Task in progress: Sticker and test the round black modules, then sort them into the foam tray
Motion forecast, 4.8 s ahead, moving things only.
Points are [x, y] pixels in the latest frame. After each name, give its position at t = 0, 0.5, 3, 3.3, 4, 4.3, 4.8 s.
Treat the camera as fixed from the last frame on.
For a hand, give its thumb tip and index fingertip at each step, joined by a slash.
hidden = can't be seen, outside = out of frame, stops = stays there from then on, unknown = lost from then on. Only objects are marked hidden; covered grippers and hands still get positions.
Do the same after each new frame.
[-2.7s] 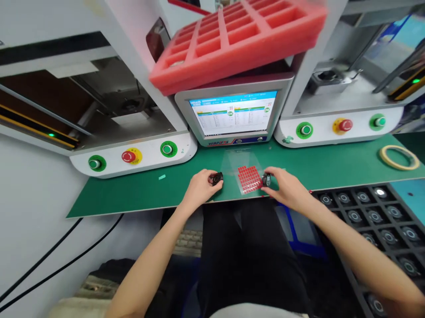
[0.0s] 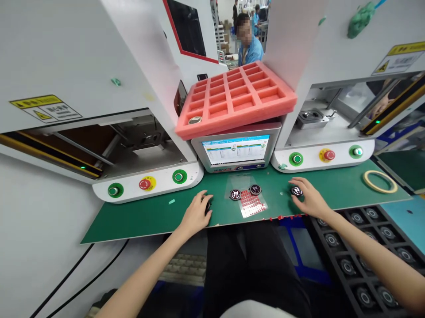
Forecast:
round black watch module: [235, 194] [237, 190] hidden [147, 144] [149, 139] [149, 139] hidden
round black watch module: [255, 189] [256, 187] [318, 112] [310, 116] [310, 116] [310, 116] hidden
round black watch module: [209, 207] [205, 205] [205, 205] [205, 205] [203, 202] [220, 223] [244, 275]
left hand: [212, 206]/[215, 196] [237, 198]/[238, 189] unknown
right hand: [290, 194]/[286, 182] [255, 193]/[252, 184] [306, 113]/[307, 110] [306, 122]/[308, 122] [237, 175]/[241, 170] [236, 214]/[235, 215] [257, 285]/[273, 303]

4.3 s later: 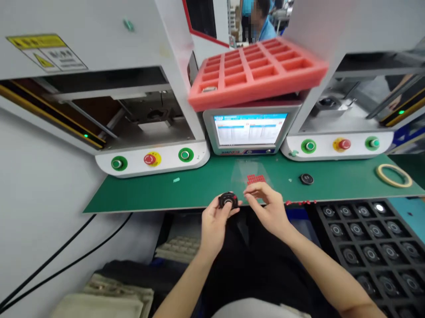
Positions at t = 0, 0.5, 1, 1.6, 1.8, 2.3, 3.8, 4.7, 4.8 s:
round black watch module: [228, 201] [254, 250] [266, 266] [262, 254] [263, 251] [236, 215] outside outside outside
round black watch module: [306, 178] [306, 178] [306, 178] [306, 178] [306, 178] [306, 178] [306, 178] [297, 181] [288, 195]
small red sticker: [236, 201] hidden hidden hidden hidden [247, 279] [276, 254] [242, 272] [243, 269]
left hand: [232, 200]/[232, 195] [255, 256]/[261, 246] [268, 271]/[274, 261] [264, 260]/[269, 249] [264, 256]/[270, 244] [238, 219]/[236, 208] [298, 232]/[289, 227] [266, 236]/[266, 237] [268, 231]/[272, 231]
right hand: [245, 192]/[244, 193] [270, 258]/[289, 274] [279, 270]/[308, 286] [276, 259]/[291, 272] [278, 256]/[292, 277] [245, 286]/[265, 278] outside [295, 184]/[300, 175] [284, 198]/[288, 185]

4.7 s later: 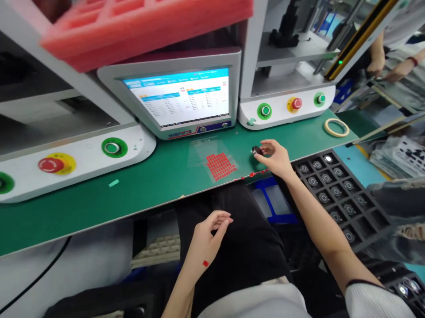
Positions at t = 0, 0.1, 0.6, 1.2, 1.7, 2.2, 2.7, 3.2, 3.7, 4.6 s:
round black watch module: [257, 152] [247, 169] [221, 225] [219, 235] [219, 238] [207, 221] [207, 213] [212, 213] [270, 212] hidden
small red sticker: [206, 263] [203, 262] [191, 292] [185, 304] [182, 301] [190, 292] [191, 284] [193, 278] [229, 264] [223, 241]
small red sticker: hidden hidden [230, 223] hidden hidden [232, 230] [199, 278] [199, 266] [235, 256] [226, 232]
left hand: [229, 217]/[231, 217] [228, 213]/[235, 210] [223, 230]/[220, 225] [214, 238]/[217, 228] [214, 241]/[218, 231] [205, 225]/[203, 216] [205, 222]/[205, 210] [214, 217]/[213, 210] [252, 218]/[244, 211] [227, 227]/[226, 236]
right hand: [255, 155]/[259, 145] [242, 173]/[246, 159] [233, 230]/[234, 219] [232, 234]/[231, 237] [234, 238]/[238, 238] [236, 239]/[239, 250] [199, 274]/[217, 262] [231, 220]/[231, 216] [274, 212]/[271, 201] [332, 203]/[330, 201]

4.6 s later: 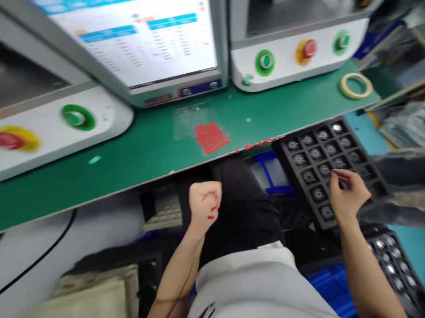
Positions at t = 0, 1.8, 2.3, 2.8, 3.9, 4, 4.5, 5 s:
left hand: [215, 203]/[213, 212] outside [98, 292]/[106, 285] unknown

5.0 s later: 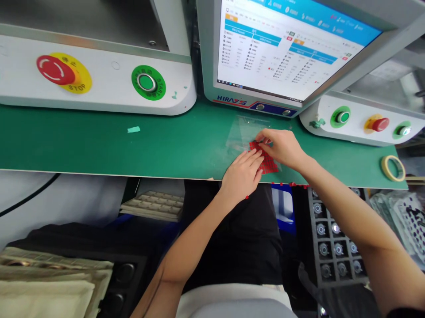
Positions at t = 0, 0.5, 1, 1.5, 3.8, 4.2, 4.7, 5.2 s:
round black watch module: hidden hidden hidden hidden outside [252, 313] [263, 297] [263, 297]
small red sticker: hidden hidden [282, 186] [316, 279] hidden outside [273, 317] [268, 309]
left hand: [261, 169]/[263, 157] [260, 169]/[264, 158] [270, 188]/[275, 175] [303, 272]/[321, 283] outside/[124, 290] outside/[259, 297] [263, 313]/[271, 285] [261, 303]/[275, 288]
right hand: [263, 143]/[257, 143] [265, 143]/[259, 140] [282, 184]/[298, 178] [312, 272]/outside [257, 295]/[280, 300] outside/[298, 310] outside/[293, 302] [266, 308]/[289, 299]

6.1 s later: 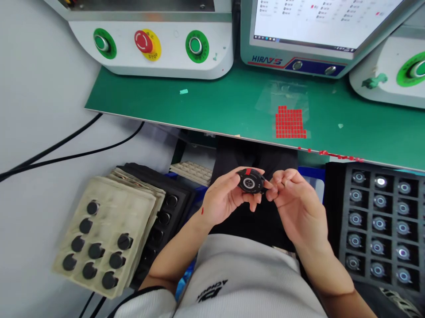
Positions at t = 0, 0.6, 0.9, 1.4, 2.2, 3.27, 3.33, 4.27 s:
round black watch module: [250, 181] [254, 190] [254, 193] [265, 202] [275, 210] [267, 194] [266, 186] [227, 114]
small red sticker: [248, 171] [255, 182] [259, 189] [264, 194] [275, 205] [262, 175] [262, 174] hidden
left hand: [243, 178]/[262, 174] [257, 186]/[265, 189] [259, 192]/[267, 192] [271, 209]/[279, 195] [278, 212]/[291, 214] [267, 176]/[275, 197] [263, 167]/[276, 191] unknown
right hand: [283, 181]/[287, 183] [274, 192]/[279, 190] [267, 196]/[266, 184] [269, 200]/[265, 187] [287, 231]/[284, 197] [259, 220]/[287, 190] [259, 211]/[285, 181] [226, 179]/[228, 171]

